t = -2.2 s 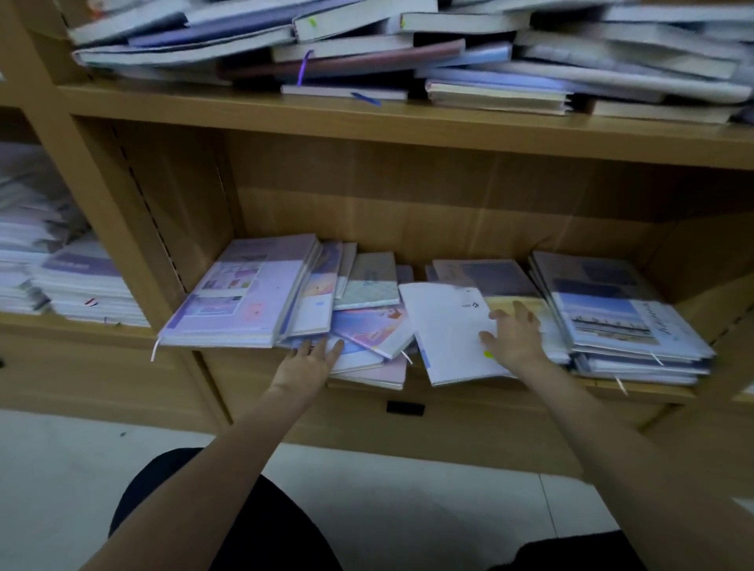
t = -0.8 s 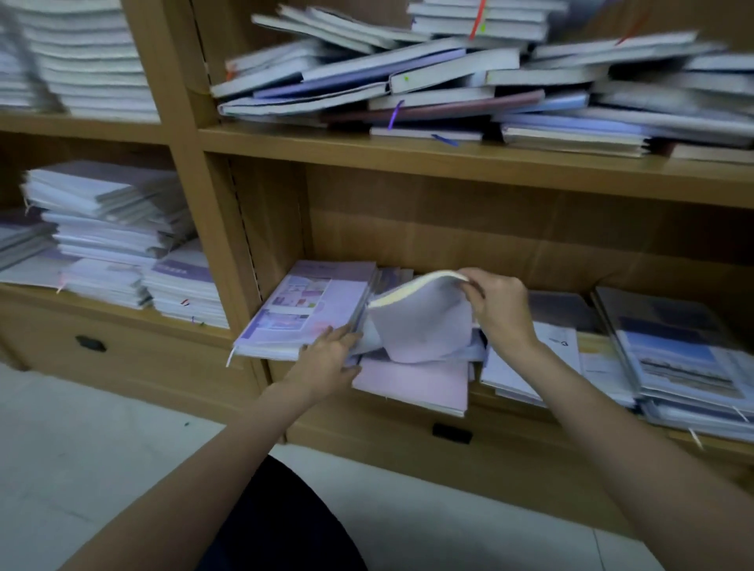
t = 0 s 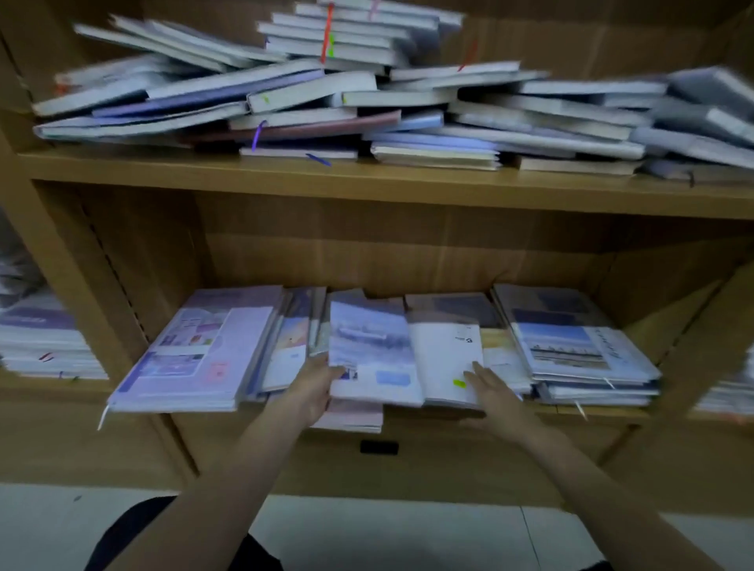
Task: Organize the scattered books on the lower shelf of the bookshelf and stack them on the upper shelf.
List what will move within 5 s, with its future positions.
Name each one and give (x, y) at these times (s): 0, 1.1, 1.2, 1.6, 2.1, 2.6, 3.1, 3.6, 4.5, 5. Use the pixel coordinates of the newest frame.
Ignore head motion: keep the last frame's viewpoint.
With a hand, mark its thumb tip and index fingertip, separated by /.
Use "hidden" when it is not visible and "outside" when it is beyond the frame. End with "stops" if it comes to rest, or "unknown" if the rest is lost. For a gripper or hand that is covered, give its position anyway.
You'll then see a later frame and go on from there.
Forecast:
white notebook with photo cover: (448, 359) (368, 367) (375, 359) (451, 247) outside (580, 68) stops
small blue-and-white notebook: (375, 351) (349, 401) (348, 385) (387, 226) (591, 18) (581, 84) stops
green plaid Dream Land notebook: (344, 299) (344, 299) (344, 299) (344, 299) (344, 299) (344, 299) (344, 299) (317, 300) (375, 338) (380, 292)
purple-and-pink illustrated notebook: (385, 335) (385, 335) (385, 335) (385, 335) (385, 335) (385, 335) (385, 335) (346, 340) (434, 353) (399, 288)
left hand: (348, 370)/(355, 359) (349, 392)/(342, 374) (348, 388)/(344, 362) (377, 288)/(377, 262) (422, 65)/(432, 34) (368, 165)/(385, 138) (281, 434)/(274, 378) (274, 392)/(274, 371) (372, 397)/(360, 349) (352, 328)/(338, 327)
right hand: (457, 419)/(468, 363) (381, 408)/(393, 364) (387, 405)/(402, 365) (454, 303)/(470, 264) outside (678, 70)/(676, 60) (384, 369)/(379, 326) (387, 330)/(375, 331) (470, 410)/(451, 356) (454, 346)/(463, 307)

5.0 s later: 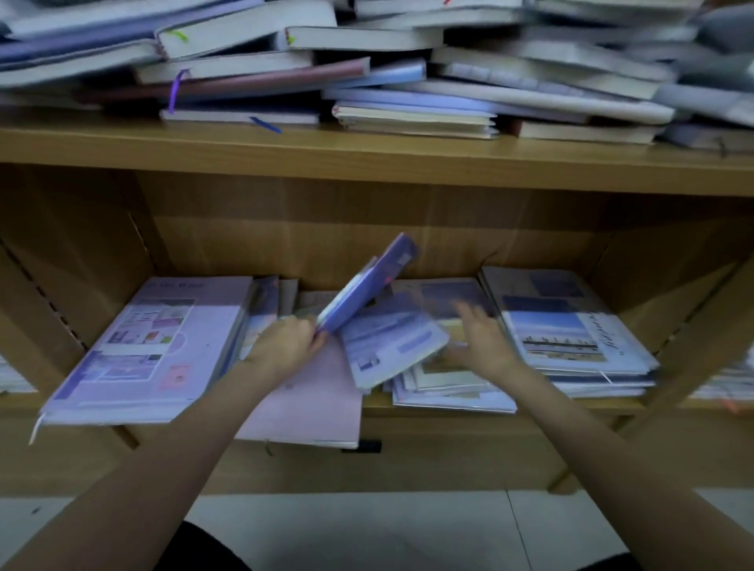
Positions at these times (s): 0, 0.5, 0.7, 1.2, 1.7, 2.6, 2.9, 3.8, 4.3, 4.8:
small blue notebook with white back: (395, 341) (385, 356) (384, 350) (459, 283) (539, 67) outside stops
green plaid Dream Land notebook: (353, 288) (358, 300) (364, 308) (353, 381) (353, 381) (353, 381) (343, 332) (359, 281) (430, 295) (480, 339)
purple-and-pink illustrated notebook: (377, 279) (382, 291) (386, 299) (435, 379) (435, 379) (435, 379) (419, 340) (529, 260) (480, 370) hidden
left hand: (324, 326)/(309, 325) (328, 332)/(317, 328) (330, 340)/(318, 331) (414, 261)/(419, 260) (414, 107)/(420, 20) (314, 383)/(323, 352) (335, 378)/(322, 351) (321, 305)/(320, 294) (398, 248)/(402, 233) (415, 371)/(418, 347)
right hand: (440, 342)/(450, 297) (451, 444)/(436, 401) (437, 376)/(434, 376) (540, 253)/(570, 226) (638, 177)/(642, 149) (459, 316)/(452, 285) (441, 353)/(455, 340) (525, 271)/(521, 269) (513, 325)/(501, 327) (534, 354)/(547, 336)

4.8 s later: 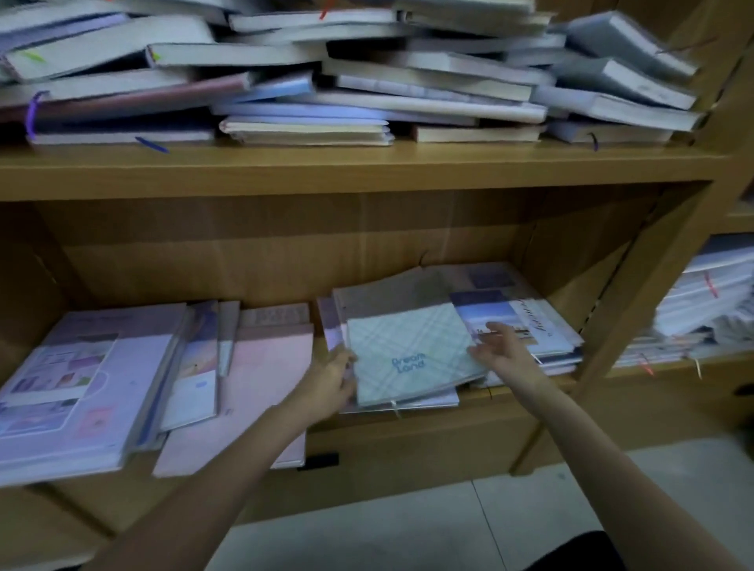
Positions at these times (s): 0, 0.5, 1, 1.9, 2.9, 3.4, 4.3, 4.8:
green plaid Dream Land notebook: (406, 339) (385, 334) stops
pink notebook: (250, 394) (250, 394) (250, 394) (241, 363) (290, 358) (313, 402) stops
hot-air balloon Cloud diary: (197, 365) (197, 365) (197, 365) (197, 365) (197, 365) (188, 366) (319, 332) (327, 332)
left hand: (356, 378)/(359, 354) (347, 392)/(347, 340) (319, 385)/(312, 337) (161, 435)/(170, 414) (137, 505)/(116, 418) (88, 482)/(85, 422) (108, 446)/(89, 395) (163, 415)/(139, 368)
right hand: (465, 347)/(478, 328) (431, 377)/(435, 339) (412, 373)/(406, 350) (289, 338)/(273, 336) (348, 416)/(333, 406) (189, 409)/(212, 377) (364, 287)/(361, 279) (365, 355)/(375, 346)

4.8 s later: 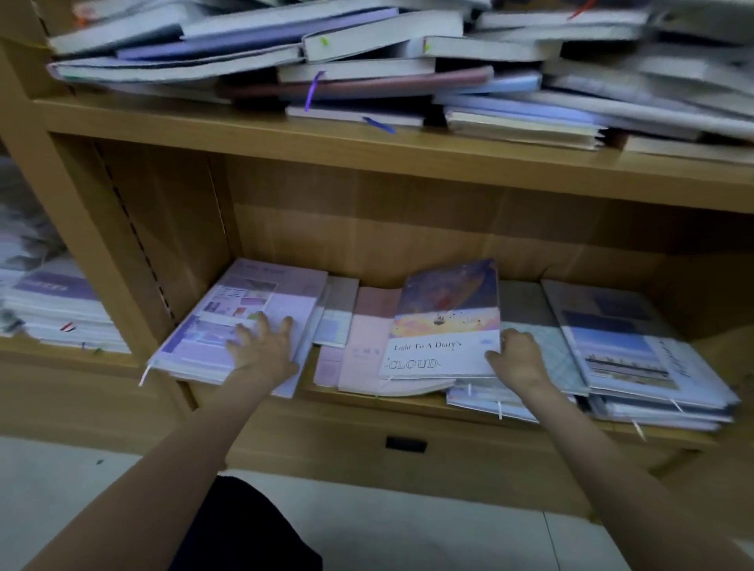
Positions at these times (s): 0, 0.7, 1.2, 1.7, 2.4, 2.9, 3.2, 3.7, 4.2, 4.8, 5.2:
hot-air balloon Cloud diary: (445, 324) (398, 328) stops
grid-pattern Good Fortune notebook: (337, 311) (337, 311) (337, 311) (337, 309) (344, 302) (407, 324) (405, 327) (401, 318) (402, 321) (495, 340) (530, 330)
stack of lavender notebooks: (245, 320) (245, 320) (245, 320) (245, 320) (206, 294) (237, 326) (238, 325) (246, 312) (241, 323) stops
left hand: (299, 364)/(284, 318) (297, 356)/(267, 310) (296, 357)/(269, 311) (299, 367)/(275, 313) (207, 270)/(197, 245) (289, 388)/(298, 342) (266, 377)/(299, 338) (262, 339)/(278, 316) (313, 367)/(303, 335) (370, 406)/(380, 358) (417, 392)/(420, 342)
right hand: (488, 354)/(497, 348) (319, 340)/(344, 312) (339, 311)/(347, 305) (330, 326)/(338, 315) (380, 252)/(383, 255) (441, 325)/(466, 309) (447, 321)/(463, 305) (429, 307)/(452, 298) (435, 325)/(463, 310) (519, 336)/(537, 333) (587, 324)/(598, 309)

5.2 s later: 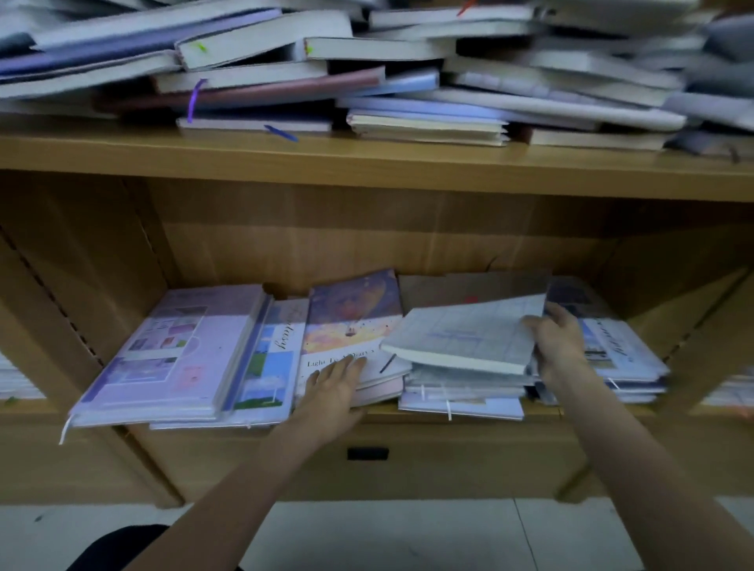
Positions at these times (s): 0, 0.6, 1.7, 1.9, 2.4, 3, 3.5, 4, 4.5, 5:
Fantasy notebook with windmill landscape: (269, 363) (269, 363) (269, 363) (269, 360) (269, 329) (460, 327) (405, 316) (311, 342) (243, 360) (243, 360)
blue notebook with railway crossing sign: (259, 357) (259, 357) (259, 357) (259, 357) (259, 357) (259, 357) (259, 357) (259, 357) (259, 357) (229, 397)
left hand: (366, 402)/(367, 349) (373, 393)/(374, 347) (198, 475)/(230, 398) (217, 421)/(243, 372) (227, 401)/(226, 368) (319, 404)/(332, 361) (270, 456)/(273, 388) (225, 479)/(230, 414) (215, 387)/(215, 373) (154, 405)/(186, 373)
right hand: (524, 315)/(534, 299) (440, 370)/(445, 336) (248, 383)/(286, 352) (278, 361)/(300, 355) (308, 300)/(308, 300) (493, 352)/(514, 342) (455, 318)/(460, 295) (349, 350)/(349, 319) (228, 370)/(224, 383) (217, 405)/(224, 390)

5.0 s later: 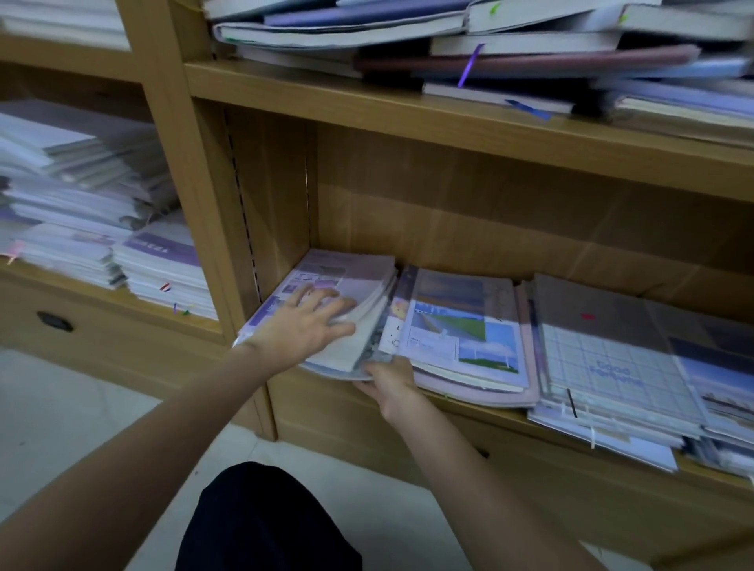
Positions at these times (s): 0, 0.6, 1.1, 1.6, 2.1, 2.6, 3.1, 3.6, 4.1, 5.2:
hot-air balloon Cloud diary: (401, 308) (401, 308) hidden hidden hidden hidden hidden hidden (430, 323) (435, 312)
Fantasy notebook with windmill landscape: (462, 327) (462, 327) (462, 327) (462, 327) (462, 327) (440, 312) (437, 311) (429, 306) (556, 305) (515, 324)
blue notebook with railway crossing sign: (359, 359) (355, 283) (452, 263) (325, 311) (328, 300) (332, 292) stops
stack of lavender notebooks: (324, 297) (313, 281) (287, 348) stops
left hand: (303, 349)/(339, 328) (315, 310)/(338, 282) (368, 310)/(388, 311) (302, 346)/(300, 303) (318, 348)/(338, 305) (321, 372)/(337, 302) (326, 356)/(338, 300) (345, 355)/(355, 311) (401, 361)/(412, 327) (403, 345)/(423, 321)
right hand: (357, 364)/(364, 352) (397, 249)/(392, 233) (531, 278)/(524, 242) (402, 355)/(403, 353) (447, 351)/(486, 338) (463, 343)/(467, 345) (453, 333)/(469, 318) (467, 325)/(482, 306) (586, 307)/(593, 298) (467, 402)/(491, 354)

